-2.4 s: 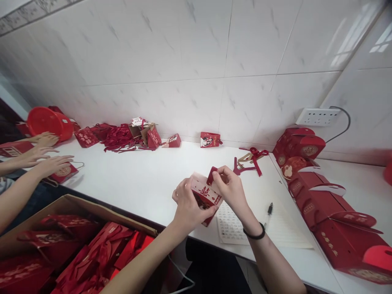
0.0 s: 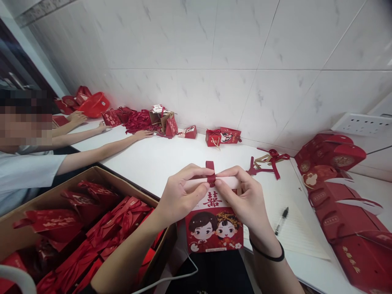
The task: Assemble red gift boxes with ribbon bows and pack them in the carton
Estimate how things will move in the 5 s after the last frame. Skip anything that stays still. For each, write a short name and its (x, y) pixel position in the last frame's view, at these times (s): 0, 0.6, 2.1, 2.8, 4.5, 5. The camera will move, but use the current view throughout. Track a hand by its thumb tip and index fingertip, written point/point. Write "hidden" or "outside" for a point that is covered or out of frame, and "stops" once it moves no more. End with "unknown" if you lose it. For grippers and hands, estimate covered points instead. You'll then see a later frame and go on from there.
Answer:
red gift box with cartoon couple: (213, 217) (210, 218) (165, 271) (64, 280) (17, 256) hidden
left hand: (207, 183)/(214, 173) (205, 186)/(205, 168) (150, 269)/(152, 227) outside/(51, 272) (32, 251)/(11, 258) unknown
right hand: (217, 179)/(218, 182) (215, 183)/(218, 183) (153, 211)/(160, 206) (165, 223)/(166, 226) (171, 225)/(169, 230) (168, 224)/(165, 225)

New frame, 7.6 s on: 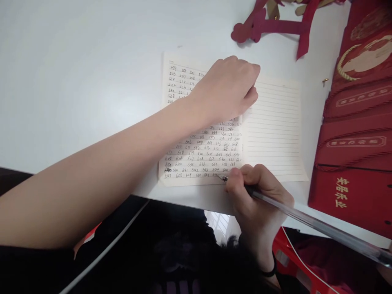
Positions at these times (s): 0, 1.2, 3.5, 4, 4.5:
left hand: (248, 91)/(244, 102) (277, 98)/(255, 111) unknown

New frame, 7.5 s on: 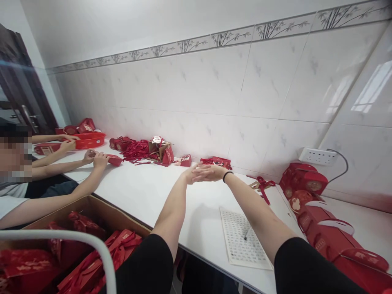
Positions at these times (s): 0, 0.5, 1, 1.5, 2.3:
left hand: (198, 178)/(209, 177) (197, 202)/(207, 207) (197, 203)/(208, 209) (198, 206)/(207, 204) (194, 198)/(200, 193)
right hand: (204, 179)/(195, 181) (200, 202)/(192, 203) (202, 204)/(194, 204) (204, 206)/(193, 210) (166, 239)/(161, 252)

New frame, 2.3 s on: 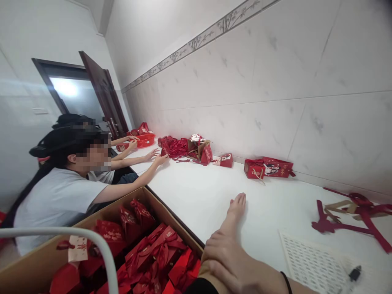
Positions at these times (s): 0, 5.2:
left hand: (238, 204)/(245, 199) (217, 171)/(221, 161)

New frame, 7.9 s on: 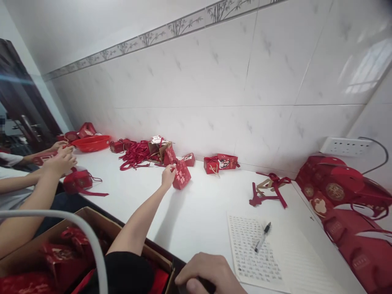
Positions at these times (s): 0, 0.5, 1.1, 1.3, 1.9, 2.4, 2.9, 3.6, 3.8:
red gift box with gold characters: (181, 175) (215, 234) (217, 248) (217, 242) (218, 243) (218, 242) (219, 243) (221, 255) (230, 273)
left hand: (175, 169)/(177, 167) (204, 220)/(208, 218) (213, 227)/(213, 218) (220, 223)/(216, 207) (213, 226)/(224, 217) (214, 228)/(226, 216) (215, 226)/(226, 220) (215, 241)/(214, 234) (221, 241)/(220, 239)

